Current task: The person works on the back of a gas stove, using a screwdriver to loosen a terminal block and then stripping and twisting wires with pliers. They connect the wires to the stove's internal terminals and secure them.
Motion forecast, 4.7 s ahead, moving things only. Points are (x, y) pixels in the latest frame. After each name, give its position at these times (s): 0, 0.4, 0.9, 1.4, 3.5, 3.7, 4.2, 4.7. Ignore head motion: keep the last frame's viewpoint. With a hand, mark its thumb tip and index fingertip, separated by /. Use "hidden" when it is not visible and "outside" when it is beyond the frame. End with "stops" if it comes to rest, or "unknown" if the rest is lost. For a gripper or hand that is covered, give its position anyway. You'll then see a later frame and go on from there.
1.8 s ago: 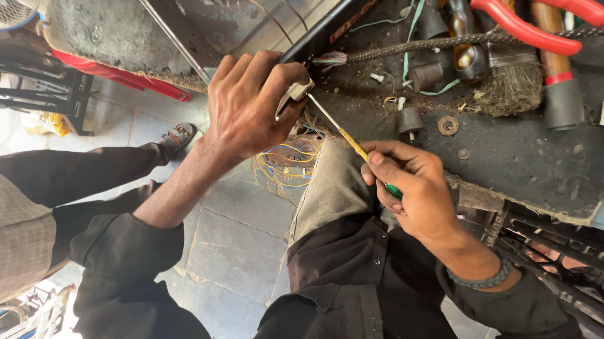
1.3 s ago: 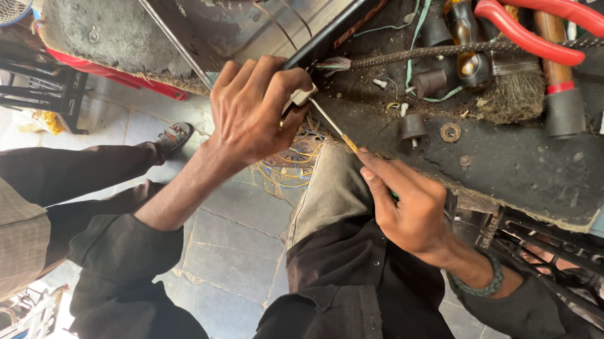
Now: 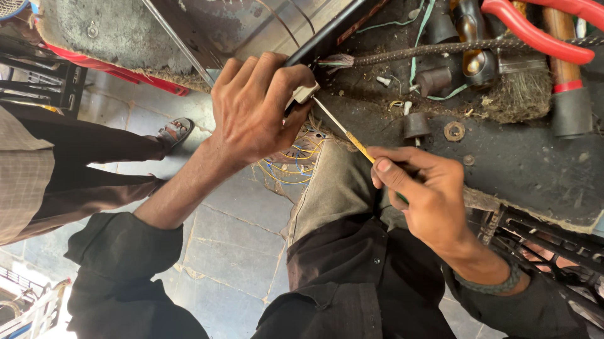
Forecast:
green-handled screwdriver with yellow shaft sleeve: (362, 151) (362, 148) (361, 148) (362, 150) outside stops
bundle of yellow and blue wires: (288, 164) (288, 164) (288, 164) (288, 164) (265, 135) (248, 157) (249, 144) (250, 143)
left hand: (304, 105)/(305, 75) (309, 105)/(299, 89) (303, 103)/(303, 81) (304, 104)/(313, 67) (270, 142)/(272, 132) (260, 148)/(247, 135) (254, 144)/(243, 134) (248, 144)/(234, 149)
right hand: (382, 164)/(371, 150) (378, 167)/(373, 149) (376, 164)/(375, 150) (378, 168)/(377, 152) (549, 136)/(567, 110) (413, 176)/(415, 158) (271, 138)/(253, 125) (268, 134)/(256, 126)

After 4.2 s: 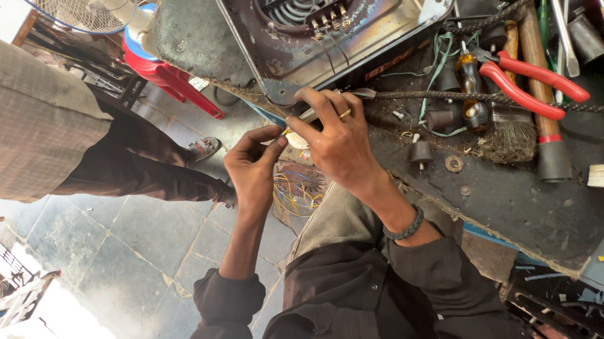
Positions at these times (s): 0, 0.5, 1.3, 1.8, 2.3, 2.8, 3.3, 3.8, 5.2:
bundle of yellow and blue wires: (281, 137) (281, 136) (285, 185) (284, 187) (284, 185) (291, 185) (291, 176) (293, 174) (283, 174)
roll of black electrical tape: hidden hidden hidden hidden hidden (380, 205) hidden hidden (296, 144)
left hand: (284, 139)/(276, 130) (279, 138)/(267, 140) (283, 127)/(282, 124) (284, 129)/(280, 125) (283, 126)/(281, 121) (286, 126)/(283, 122) (286, 130)/(283, 124) (286, 130)/(283, 125) (282, 135)/(265, 113)

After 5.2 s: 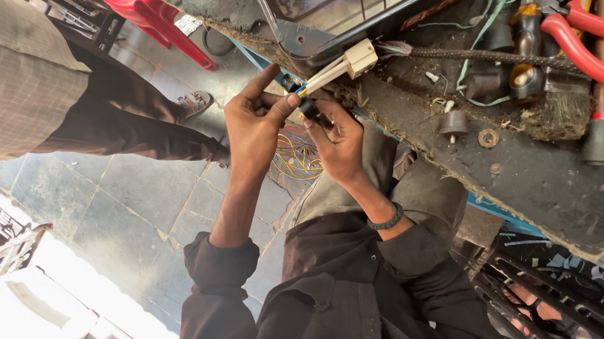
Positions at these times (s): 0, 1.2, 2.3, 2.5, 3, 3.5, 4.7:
white ceramic terminal block: (361, 58) (359, 56) (352, 58) (353, 52) (351, 59) (352, 58) (348, 67)
roll of black electrical tape: (310, 109) (315, 122) (312, 117) (312, 113) (320, 112) (304, 118) (306, 117)
left hand: (296, 97)/(275, 66) (288, 96)/(289, 84) (291, 98)/(283, 100) (289, 107)/(285, 101) (289, 80)/(280, 109) (295, 93)/(287, 90) (295, 103)/(287, 96)
right hand: (309, 122)/(308, 104) (321, 137)/(323, 123) (322, 125)/(319, 123) (322, 127)/(317, 118) (314, 119)/(320, 99) (306, 133)/(305, 124) (308, 135)/(308, 118)

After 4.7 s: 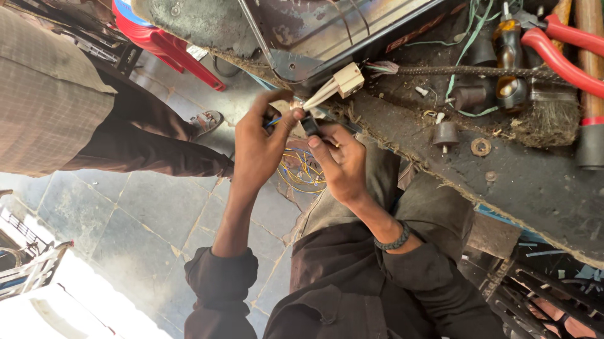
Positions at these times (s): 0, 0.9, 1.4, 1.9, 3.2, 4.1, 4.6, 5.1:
white ceramic terminal block: (348, 80) (358, 80) (368, 71) (365, 75) (356, 71) stops
bundle of yellow and blue wires: (297, 162) (299, 173) (305, 156) (309, 174) (281, 147) (271, 157) (258, 173) (281, 166)
roll of black electrical tape: (310, 126) (324, 166) (336, 197) (406, 188) hidden (374, 188) (285, 151) (297, 138)
left hand: (299, 112)/(292, 107) (303, 99)/(311, 101) (323, 101)/(317, 105) (309, 105)/(303, 101) (274, 152)/(279, 149) (265, 167)/(269, 159) (264, 171)/(245, 156) (267, 167)/(278, 174)
right hand: (311, 142)/(312, 127) (297, 110)/(303, 108) (296, 194)/(315, 189) (378, 176)/(388, 173) outside/(502, 322) (353, 202)/(358, 182) (285, 164)/(284, 151) (298, 151)/(289, 149)

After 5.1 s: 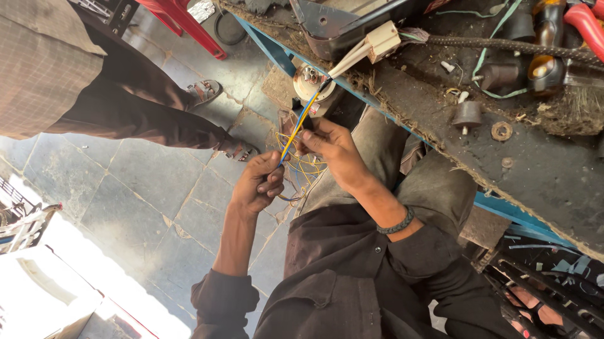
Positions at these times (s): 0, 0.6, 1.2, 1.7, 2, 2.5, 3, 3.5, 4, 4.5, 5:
bundle of yellow and blue wires: (287, 151) (308, 127) (308, 134) (299, 147) (299, 149) (293, 149) (289, 153) (299, 155) (300, 146) (280, 151) (281, 146)
roll of black electrical tape: (306, 122) (314, 131) (315, 153) (335, 145) (320, 120) (322, 118) (325, 119) (332, 116) (320, 133) (314, 131) (321, 113)
left hand: (271, 151)/(282, 159) (308, 129)/(304, 117) (303, 132)/(300, 122) (293, 158)/(295, 146) (297, 166)/(304, 156) (279, 171)/(284, 158) (226, 203)/(222, 195) (224, 176)/(219, 171) (298, 150)/(301, 142) (274, 160)/(277, 154) (276, 153)/(277, 145)
right hand: (306, 136)/(297, 133) (303, 146)/(299, 142) (302, 168)/(300, 166) (319, 155)/(316, 154) (311, 135)/(304, 128) (307, 129)/(304, 128) (309, 125)/(309, 125) (315, 132)/(311, 123) (307, 147)/(305, 142) (309, 138)/(306, 144) (312, 130)/(307, 126)

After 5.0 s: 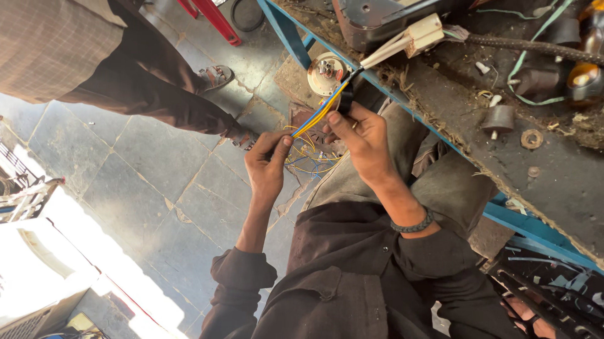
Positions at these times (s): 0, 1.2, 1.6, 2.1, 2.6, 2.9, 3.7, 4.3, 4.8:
bundle of yellow and blue wires: (298, 133) (304, 129) (307, 130) (318, 130) (322, 129) (322, 132) (318, 134) (317, 132) (315, 129)
roll of black electrical tape: (343, 102) (314, 137) (313, 147) (297, 131) (313, 142) (301, 135) (321, 143) (326, 150) (323, 144)
left hand: (292, 140)/(293, 132) (298, 135)/(298, 124) (300, 136)/(299, 128) (305, 149)/(304, 146) (318, 154)/(308, 136) (313, 145)/(306, 148) (305, 121)/(305, 145) (312, 140)/(315, 139) (309, 131)/(310, 128)
right hand: (333, 118)/(327, 113) (314, 152)/(316, 131) (321, 165)/(317, 151) (314, 125)/(327, 121) (317, 129)/(317, 133) (319, 128)/(316, 128) (318, 129)/(317, 128) (317, 128)/(319, 128) (305, 139)/(313, 133)

